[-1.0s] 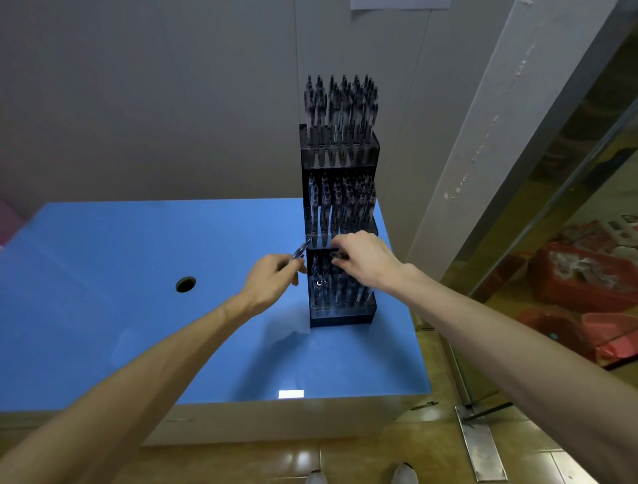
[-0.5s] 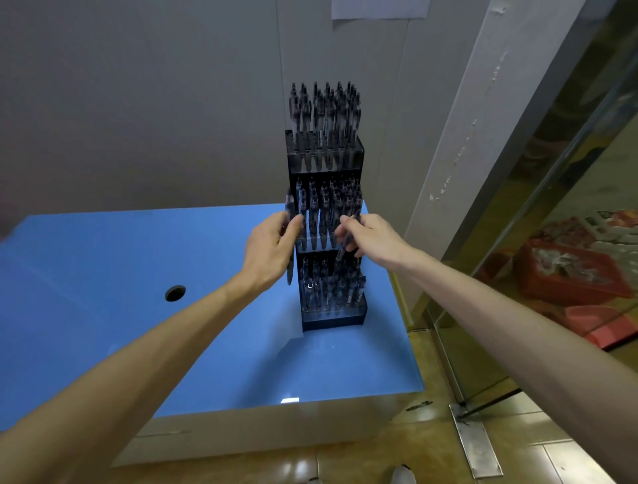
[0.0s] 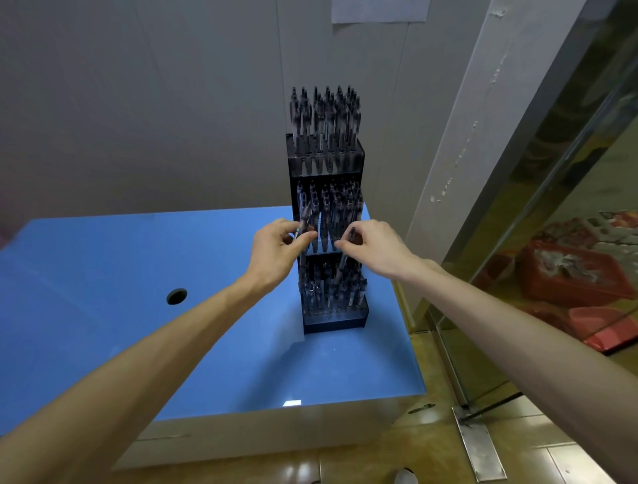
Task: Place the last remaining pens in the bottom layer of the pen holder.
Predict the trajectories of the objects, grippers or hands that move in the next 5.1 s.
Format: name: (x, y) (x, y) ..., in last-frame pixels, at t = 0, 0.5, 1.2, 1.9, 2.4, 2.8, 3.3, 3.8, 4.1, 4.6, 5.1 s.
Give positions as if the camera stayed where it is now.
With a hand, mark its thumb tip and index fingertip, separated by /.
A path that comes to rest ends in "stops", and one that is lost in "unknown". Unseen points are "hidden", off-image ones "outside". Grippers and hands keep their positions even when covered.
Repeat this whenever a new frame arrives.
black and clear gel pen: (302, 226) (298, 248) (300, 225) (314, 250) (316, 255) (316, 262) (317, 261) (334, 253) (347, 254) (330, 280) hidden
black and clear gel pen: (345, 256) (338, 277) (334, 275) (334, 282) (335, 285) hidden hidden hidden hidden hidden hidden
left hand: (311, 229)/(312, 232) (312, 231)/(308, 241) (319, 235)/(310, 237) (329, 261)/(320, 260) (328, 265)/(322, 266) (325, 275)/(318, 275) (319, 267)/(310, 278) (313, 267)/(309, 266) (311, 274)/(307, 270) (305, 279)/(304, 269) (300, 291)/(294, 278)
right hand: (337, 239)/(346, 248) (333, 260)/(340, 264) (334, 256)/(338, 258) (339, 264)/(337, 270) (339, 264)/(338, 265) (339, 266)/(337, 266) (329, 252)/(328, 258) (357, 232)/(354, 236) (363, 227)/(363, 231) (334, 256)/(337, 260) (342, 262)/(341, 270)

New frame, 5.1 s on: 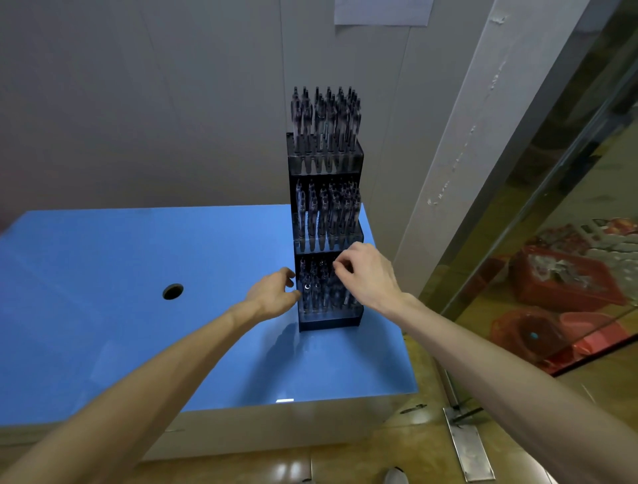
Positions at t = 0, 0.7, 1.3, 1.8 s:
left hand: (296, 288)/(290, 275) (314, 258)/(300, 272) (326, 255)/(301, 268) (325, 257)/(303, 268)
right hand: (338, 261)/(337, 269) (337, 292)/(345, 257) (354, 252)/(366, 256) (355, 257)/(355, 265)

